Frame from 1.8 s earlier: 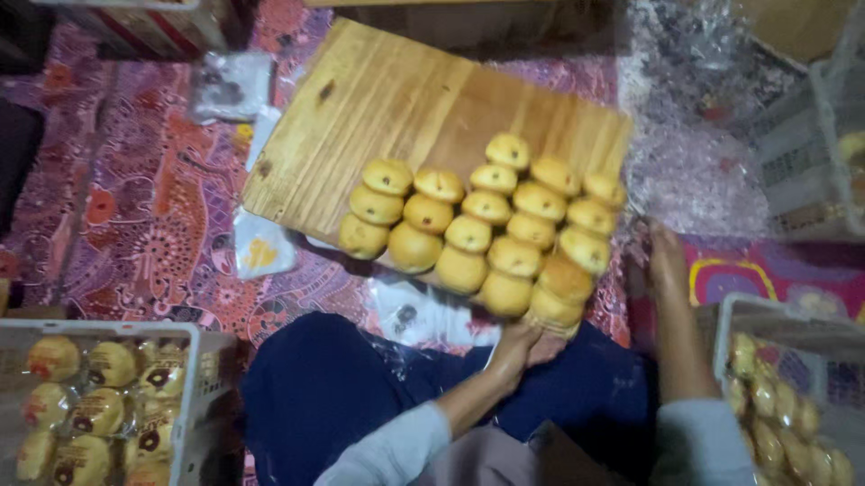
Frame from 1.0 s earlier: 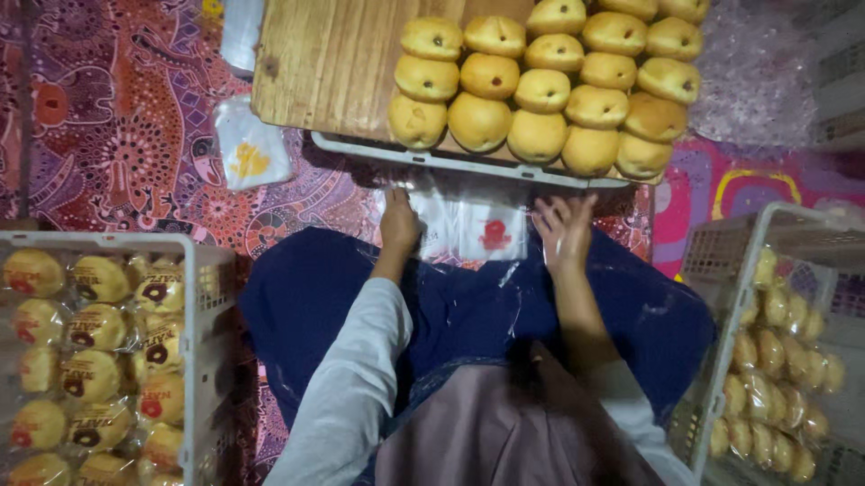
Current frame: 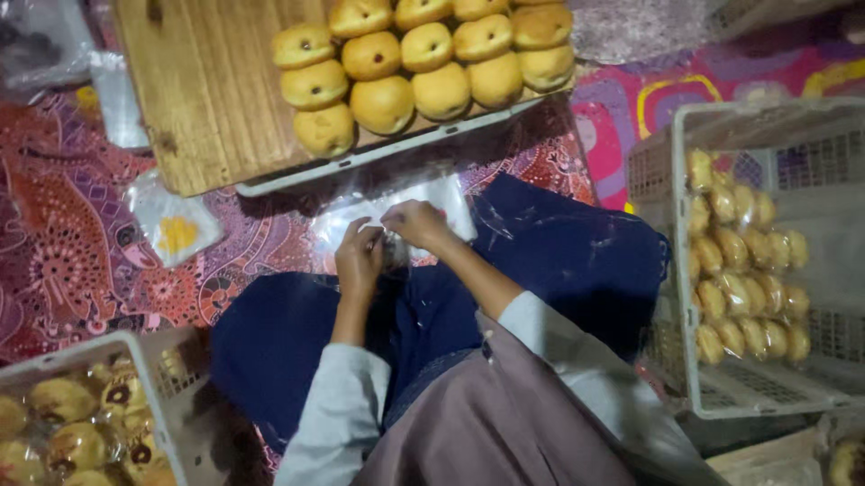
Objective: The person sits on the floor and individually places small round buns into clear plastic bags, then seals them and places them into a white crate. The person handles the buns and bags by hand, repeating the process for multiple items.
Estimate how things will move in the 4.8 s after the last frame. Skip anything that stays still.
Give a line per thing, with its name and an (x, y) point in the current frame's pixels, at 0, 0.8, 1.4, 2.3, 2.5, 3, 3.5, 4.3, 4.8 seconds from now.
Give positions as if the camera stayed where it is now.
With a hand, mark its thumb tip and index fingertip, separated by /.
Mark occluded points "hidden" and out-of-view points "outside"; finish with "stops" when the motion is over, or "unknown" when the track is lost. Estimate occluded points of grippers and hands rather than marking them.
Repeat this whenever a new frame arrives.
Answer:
round yellow bun: (324, 130) (324, 130) (329, 217) (341, 203) (338, 220) (297, 330) (296, 389) (297, 350) (338, 309)
clear printed plastic bag: (372, 232) (349, 243) (257, 232) (337, 201) (337, 215) (294, 326) (292, 386) (299, 345) (340, 312)
left hand: (376, 237)/(371, 233) (316, 219)/(299, 199) (238, 223)/(244, 205) (365, 241)/(308, 224) (365, 265)/(351, 254) (290, 342)/(291, 332) (275, 360)/(275, 351) (262, 363)/(277, 357) (323, 330)/(326, 333)
right hand: (381, 223)/(393, 207) (347, 248)/(340, 229) (329, 232)/(337, 185) (354, 242)/(347, 193) (357, 249)/(343, 211) (328, 320)/(317, 306) (277, 353)/(251, 347) (309, 306)/(304, 311) (369, 285)/(366, 273)

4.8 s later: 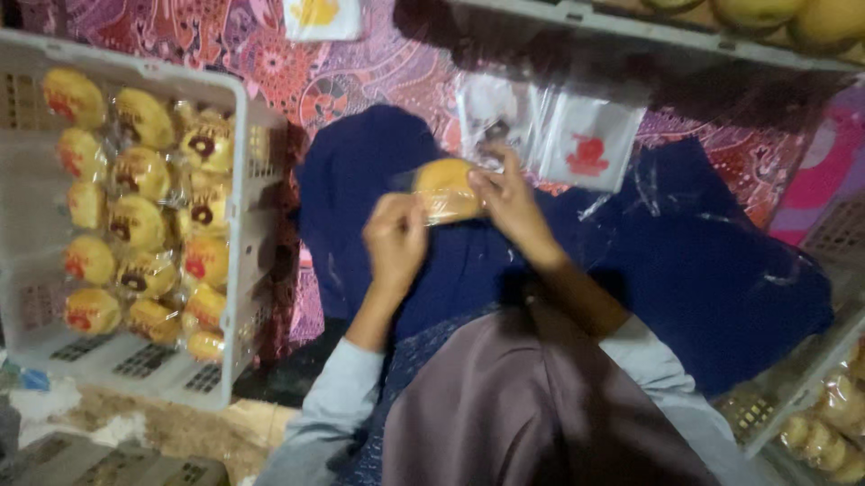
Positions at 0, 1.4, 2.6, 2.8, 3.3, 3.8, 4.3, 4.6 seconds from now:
round yellow bun: (447, 190) (601, 200) stops
round yellow bun: outside outside outside outside outside outside (463, 19) outside
clear printed plastic bag: (443, 193) (597, 205) stops
clear printed plastic bag: (495, 119) (527, 122) (580, 120) (563, 102) (492, 19) (410, 13) (452, 8) outside
left hand: (419, 204)/(420, 208) (492, 98)/(486, 83) (584, 95)/(580, 91) (549, 79)/(552, 67) (466, 9)/outside outside outside (514, 72)/(434, 31)
right hand: (483, 179)/(485, 164) (627, 106)/(638, 83) (614, 107)/(623, 80) (617, 99)/(625, 65) (504, 63)/(509, 7) outside (475, 69)/outside (489, 47)/outside

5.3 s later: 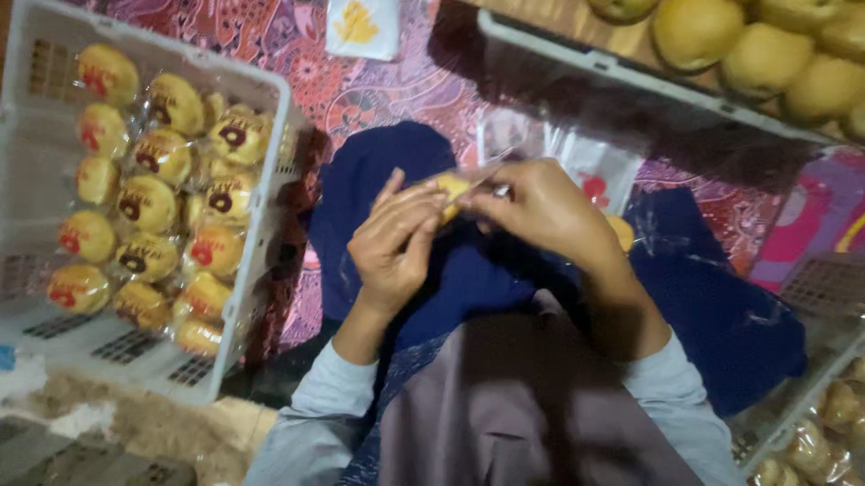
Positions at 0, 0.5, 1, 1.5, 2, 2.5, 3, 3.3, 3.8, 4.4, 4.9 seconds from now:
round yellow bun: (449, 193) (421, 257) (440, 207) (451, 238) (442, 183) (438, 237) (528, 214) (615, 248) stops
clear printed plastic bag: (457, 189) (424, 253) (440, 203) (450, 236) (437, 184) (437, 240) (523, 215) (608, 252) (617, 256) stops
clear printed plastic bag: (511, 139) (511, 139) (511, 139) (511, 139) (511, 139) (511, 139) (511, 139) (511, 139) (525, 153) (576, 112) (646, 26)
left hand: (430, 212)/(436, 206) (404, 216)/(407, 208) (428, 233)/(422, 217) (417, 210)/(428, 202) (400, 205)/(401, 214) (410, 254)/(404, 267) (508, 217)/(495, 198) (510, 140)/(512, 115) (486, 138)/(485, 127) (538, 147)/(540, 128) (463, 64)/(457, 34)
right hand: (470, 203)/(466, 183) (420, 222)/(410, 203) (463, 240)/(458, 205) (483, 199)/(447, 205) (494, 170)/(497, 190) (472, 230)/(482, 247) (528, 206)/(532, 193) (621, 237)/(632, 225) (543, 148)/(543, 145) (559, 129)/(558, 96) (579, 36)/(590, 35)

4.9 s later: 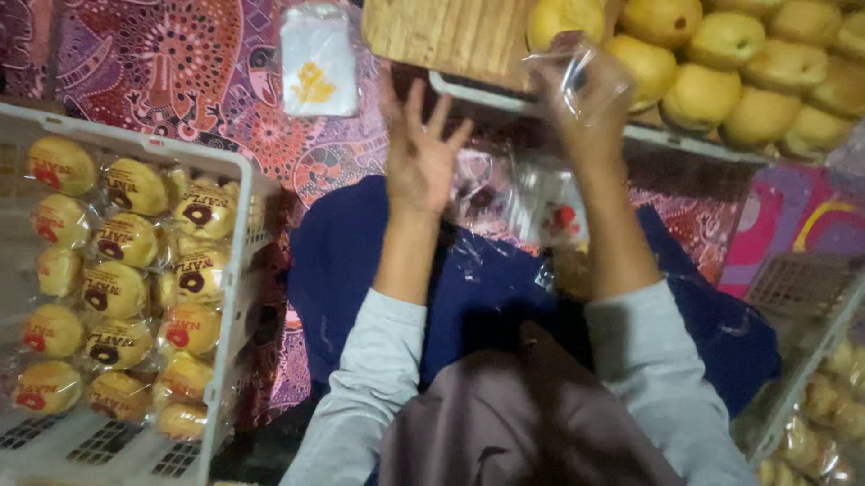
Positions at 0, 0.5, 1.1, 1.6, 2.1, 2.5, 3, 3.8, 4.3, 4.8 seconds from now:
round yellow bun: (564, 23) (536, 17) (433, 164) (483, 200) (389, 357) (390, 363) (399, 357) (434, 370) (433, 380) (421, 365)
clear printed plastic bag: (578, 78) (430, 108) (442, 140) (483, 163) (397, 298) (399, 316) (398, 304) (437, 337) (436, 346) (423, 335)
left hand: (403, 118)/(393, 87) (386, 96)/(395, 82) (391, 132)/(415, 89) (509, 234)/(504, 214) (357, 271)/(365, 261) (387, 284)/(387, 274) (397, 311)/(385, 293) (414, 298)/(421, 302) (419, 301)/(421, 302) (383, 289)/(395, 294)
right hand: (515, 83)/(526, 79) (526, 60)/(585, 20) (446, 187)/(485, 123) (477, 179)/(508, 132) (415, 283)/(421, 275) (402, 276)/(387, 254) (440, 301)/(418, 272) (441, 240)/(437, 231) (437, 268)/(428, 244) (447, 296)/(439, 285)

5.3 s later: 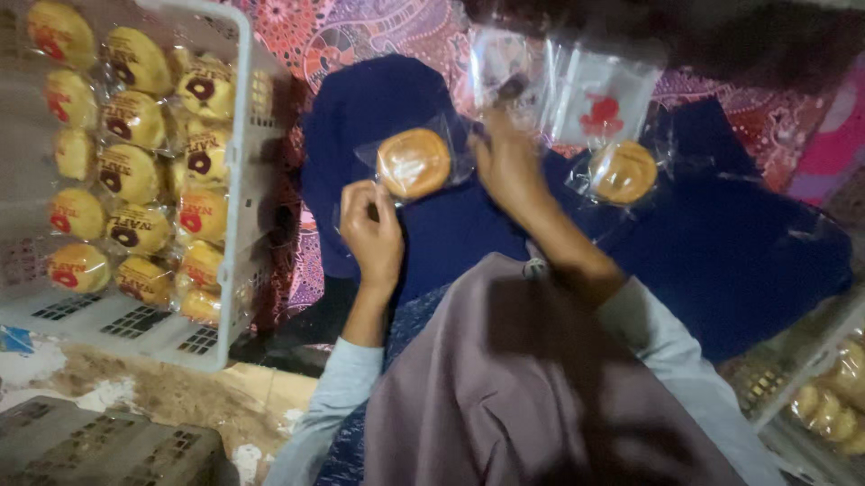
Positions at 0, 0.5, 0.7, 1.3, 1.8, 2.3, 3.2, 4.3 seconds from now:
round yellow bun: hidden hidden hidden (619, 163) (606, 147) (693, 92) (858, 216) (841, 262)
round yellow bun: (622, 171) (672, 180) (691, 184) (744, 193) outside outside outside outside
round yellow bun: (414, 162) (636, 177) (636, 178) (732, 191) outside outside outside outside
clear printed plastic bag: hidden hidden hidden (617, 165) (605, 151) (685, 108) (861, 213) (837, 260)
clear printed plastic bag: (620, 173) (668, 181) (686, 184) (736, 193) outside outside outside outside
clear printed plastic bag: (414, 162) (632, 179) (635, 181) (730, 189) outside outside outside outside
left hand: (384, 197)/(384, 207) (578, 171)/(570, 172) (629, 159)/(604, 166) (626, 157)/(593, 159) (609, 146)/(591, 136) (700, 87)/(691, 78) (806, 167)/(800, 184) (796, 246)/(773, 248)
right hand: (476, 142)/(483, 133) (653, 157)/(664, 139) (644, 164)/(708, 135) (761, 200)/(752, 176) outside outside (864, 235)/outside outside

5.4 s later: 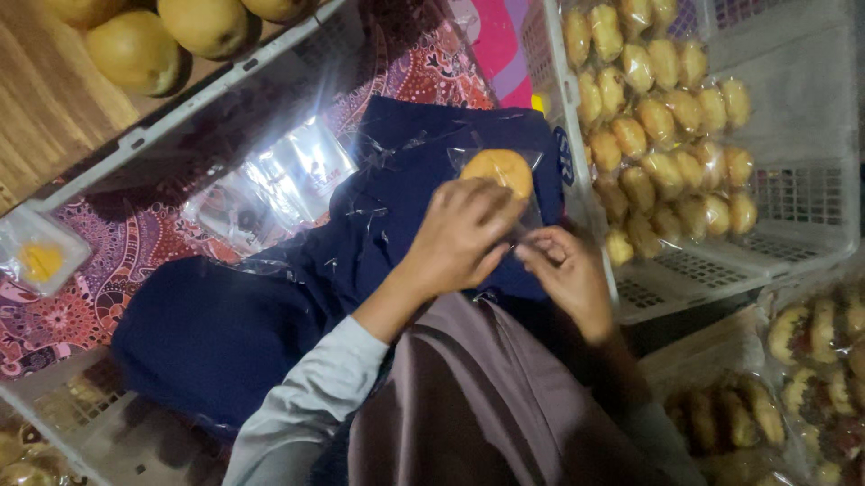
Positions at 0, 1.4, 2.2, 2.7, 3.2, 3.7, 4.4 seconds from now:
round yellow bun: (496, 180) (269, 195) (99, 162) (99, 129) stops
clear printed plastic bag: (496, 186) (257, 198) (104, 143) outside (465, 35) hidden hidden
clear printed plastic bag: (236, 205) (236, 205) (236, 205) (236, 205) (236, 205) (255, 216) (133, 235)
left hand: (503, 247)/(510, 205) (229, 201)/(244, 180) (11, 160)/(18, 160) outside (237, 204)/(226, 191) (254, 214)/(253, 210) (184, 254)/(157, 249)
right hand: (532, 241)/(535, 233) (276, 237)/(224, 170) (124, 151)/(87, 127) (92, 137)/(66, 86) (451, 25)/(467, 21) (271, 186)/(275, 165) (182, 243)/(135, 213)

